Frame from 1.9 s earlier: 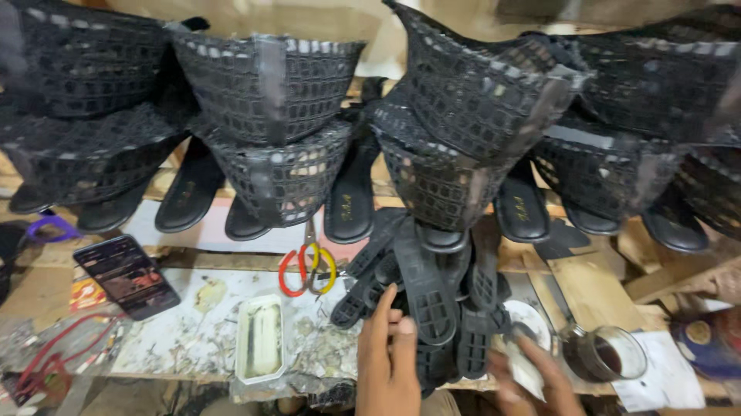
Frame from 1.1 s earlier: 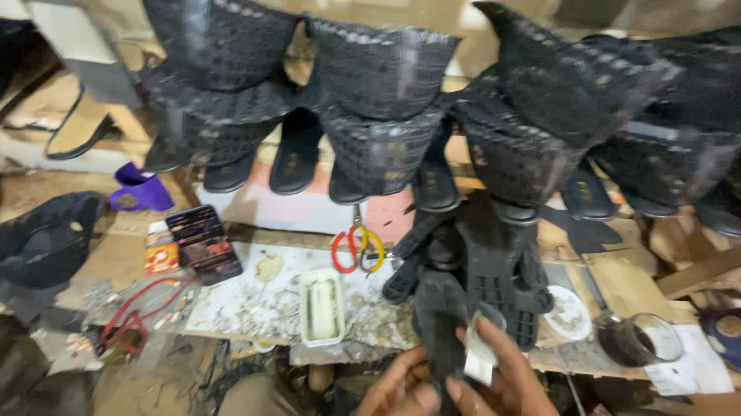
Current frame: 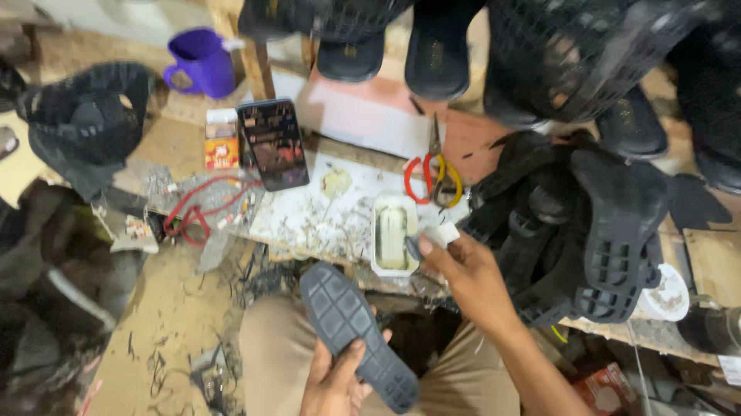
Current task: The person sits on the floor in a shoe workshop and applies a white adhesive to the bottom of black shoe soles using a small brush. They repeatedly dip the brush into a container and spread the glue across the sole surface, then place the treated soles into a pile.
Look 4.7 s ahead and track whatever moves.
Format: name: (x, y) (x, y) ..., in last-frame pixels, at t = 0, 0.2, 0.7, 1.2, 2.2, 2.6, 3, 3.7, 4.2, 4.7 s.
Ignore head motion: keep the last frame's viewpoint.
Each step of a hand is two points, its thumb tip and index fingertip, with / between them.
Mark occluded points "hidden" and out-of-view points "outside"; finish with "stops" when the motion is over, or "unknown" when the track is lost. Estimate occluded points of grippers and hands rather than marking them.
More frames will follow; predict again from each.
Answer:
black rubber shoe sole: (358, 336) (369, 337) (375, 335) (379, 330) (396, 307) (403, 313) (410, 322) (417, 329) (407, 329) (430, 325)
small white cloth applicator: (431, 239) (416, 236) (397, 235) (400, 233) (426, 283) (431, 316) (450, 305) (458, 306) (458, 342) (471, 297)
left hand: (355, 350)/(339, 310) (367, 339)/(356, 304) (376, 336)/(366, 304) (380, 338)/(368, 298) (396, 320)/(381, 277) (417, 331)/(403, 281) (425, 337)/(411, 282) (426, 351)/(412, 289) (412, 348)/(394, 293) (431, 349)/(419, 286)
right hand: (425, 247)/(423, 246) (409, 247)/(413, 236) (395, 248)/(401, 231) (400, 247)/(408, 235) (427, 297)/(430, 270) (435, 319)/(439, 293) (443, 318)/(456, 291) (458, 326)/(463, 294) (452, 345)/(452, 320) (477, 320)/(480, 290)

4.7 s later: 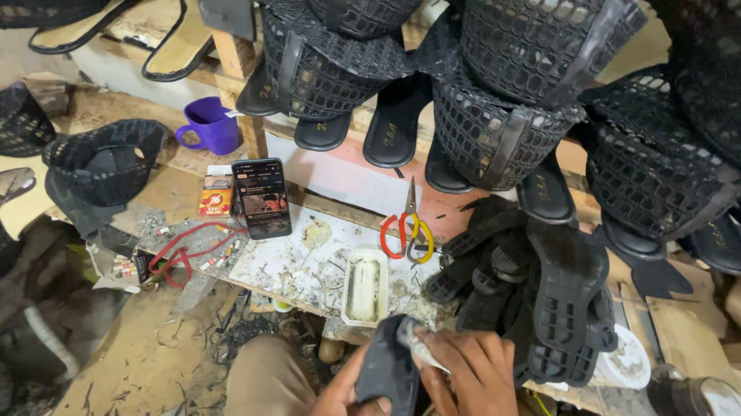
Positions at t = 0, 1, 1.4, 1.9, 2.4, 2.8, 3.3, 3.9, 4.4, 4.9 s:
black rubber shoe sole: (387, 376) (383, 378) (371, 372) (360, 360) (317, 347) (318, 368) (336, 369) (357, 352) (362, 330) (365, 329)
small white cloth applicator: (421, 346) (421, 361) (412, 395) (433, 381) (410, 298) (390, 274) (416, 292) (439, 305) (416, 296) (412, 305)
white rectangular glue container: (365, 288) (365, 288) (365, 288) (365, 288) (365, 288) (369, 286) (391, 296) (404, 302) stops
left hand: (385, 400)/(381, 336) (380, 397)/(377, 330) (370, 388)/(364, 324) (351, 358)/(346, 311) (319, 354)/(302, 324) (319, 385)/(301, 345) (338, 379)/(320, 337) (358, 373)/(345, 326) (358, 355)/(349, 309) (364, 345)/(351, 308)
right hand: (428, 370)/(428, 337) (426, 384)/(426, 350) (417, 400)/(407, 368) (432, 391)/(433, 370) (405, 319)/(414, 292) (356, 325)/(398, 269) (384, 339)/(430, 286) (417, 342)/(450, 297) (414, 310)/(421, 295) (412, 319)/(412, 304)

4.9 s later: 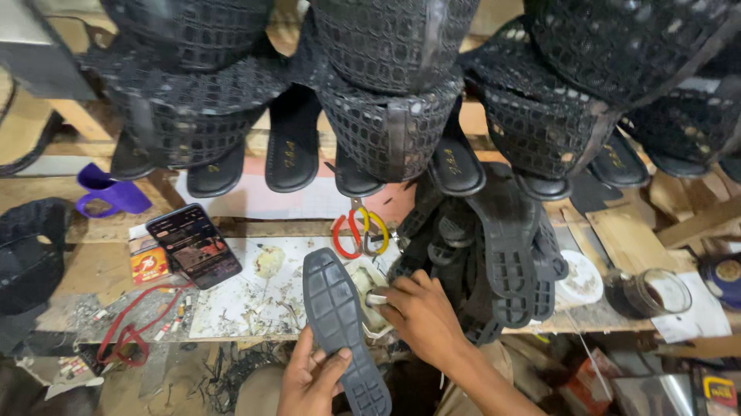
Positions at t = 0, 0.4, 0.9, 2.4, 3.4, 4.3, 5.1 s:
black rubber shoe sole: (344, 333) (351, 337) (340, 347) (399, 369) (361, 353) (372, 338) (338, 321)
small white cloth applicator: (376, 298) (396, 301) (375, 300) (407, 355) (437, 380) (414, 361) (431, 375)
left hand: (346, 350)/(326, 318) (353, 359)/(339, 317) (341, 365)/(320, 328) (397, 403)/(383, 338) (358, 360)/(344, 322) (372, 354)/(363, 321) (362, 345)/(326, 304)
right hand: (380, 311)/(376, 297) (393, 313)/(400, 304) (383, 316)/(380, 300) (417, 370)/(408, 340) (434, 395)/(433, 368) (427, 381)/(416, 351) (437, 393)/(427, 359)

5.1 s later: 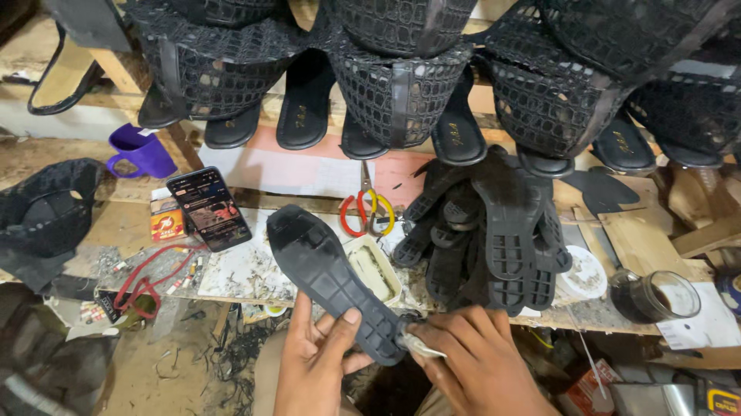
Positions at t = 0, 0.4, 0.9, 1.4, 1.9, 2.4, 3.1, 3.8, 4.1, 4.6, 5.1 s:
black rubber shoe sole: (333, 285) (327, 281) (328, 283) (311, 286) (355, 315) (385, 335) (380, 339) (353, 355) (347, 351) (339, 335) (343, 326)
small white cloth applicator: (418, 343) (415, 348) (415, 343) (397, 379) (467, 324) (440, 339) (430, 313) (414, 287) (384, 265) (376, 270) (397, 277)
left hand: (353, 308)/(324, 270) (368, 310)/(317, 265) (369, 316)/(311, 265) (360, 322)/(290, 279) (358, 328)/(319, 270) (386, 327)/(374, 286) (358, 310)/(349, 288) (351, 346)/(324, 318) (344, 350)/(327, 323) (342, 343)/(324, 308) (348, 334)/(331, 297)
right hand: (422, 362)/(416, 327) (424, 375)/(422, 339) (423, 365)/(422, 329) (400, 393)/(409, 361) (459, 338)/(467, 316) (432, 358)/(435, 330) (432, 322)/(424, 307) (411, 299)/(411, 286) (382, 277)/(387, 262) (379, 282)/(382, 272) (396, 289)/(402, 280)

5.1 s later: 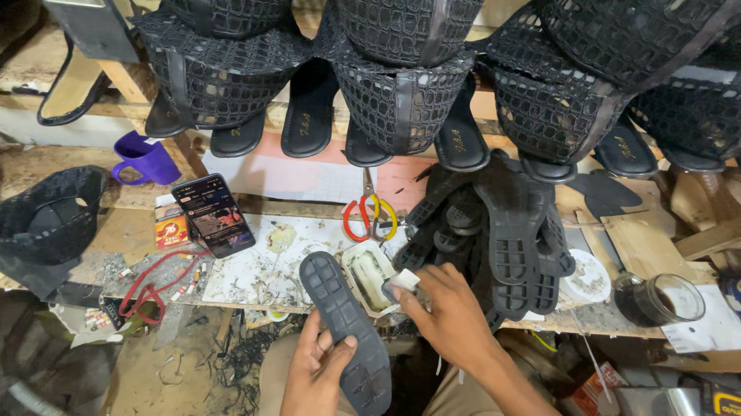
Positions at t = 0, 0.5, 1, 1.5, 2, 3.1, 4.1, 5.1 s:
black rubber shoe sole: (346, 333) (358, 330) (339, 319) (361, 323) (369, 325) (353, 315) (332, 315) (397, 345)
small white cloth applicator: (399, 283) (389, 322) (401, 345) (398, 370) (402, 364) (405, 349) (421, 395) (426, 331)
left hand: (351, 340)/(334, 303) (360, 338)/(350, 296) (341, 319)/(320, 281) (332, 319)/(356, 287) (331, 324)/(368, 296) (326, 330)/(347, 287) (302, 330)/(315, 283) (395, 368)/(368, 316)
right hand: (399, 296)/(404, 286) (399, 338)/(383, 311) (410, 360)/(397, 331) (406, 389)/(393, 357) (408, 383)/(398, 352) (417, 370)/(410, 338) (425, 396)/(419, 376) (435, 352)/(436, 324)

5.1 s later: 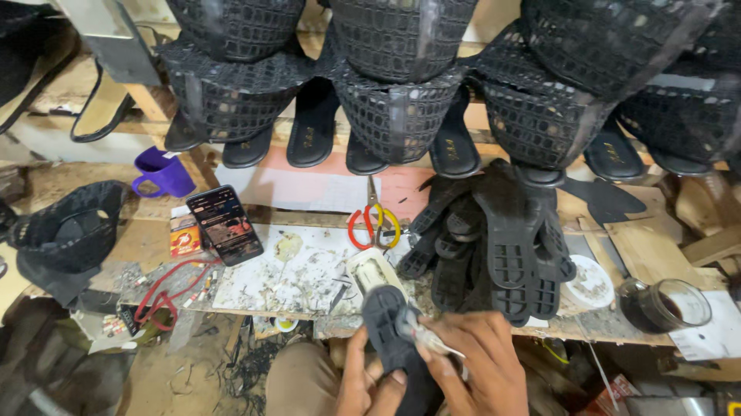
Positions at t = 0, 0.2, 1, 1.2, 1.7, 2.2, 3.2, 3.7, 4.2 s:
black rubber shoe sole: (399, 352) (402, 351) (397, 357) (395, 361) (355, 348) (349, 336) hidden hidden hidden
small white cloth applicator: (424, 335) (399, 353) (395, 339) (393, 362) (410, 380) (431, 333) (460, 334) (526, 234) (455, 337)
black rubber shoe sole: (511, 226) (511, 226) (511, 226) (511, 226) (511, 226) (511, 226) (511, 226) (517, 233) (400, 297)
left hand: (397, 375)/(371, 324) (403, 383)/(375, 328) (397, 382)/(373, 329) (353, 362)/(364, 330) (301, 351)/(310, 305) (285, 343)/(294, 300) unknown
right hand: (433, 356)/(433, 328) (404, 373)/(402, 337) (420, 365)/(396, 326) (418, 376)/(389, 347) (419, 386)/(411, 361) (433, 349)/(434, 327) (461, 347)/(463, 328) (498, 268)/(546, 223) (435, 384)/(471, 318)

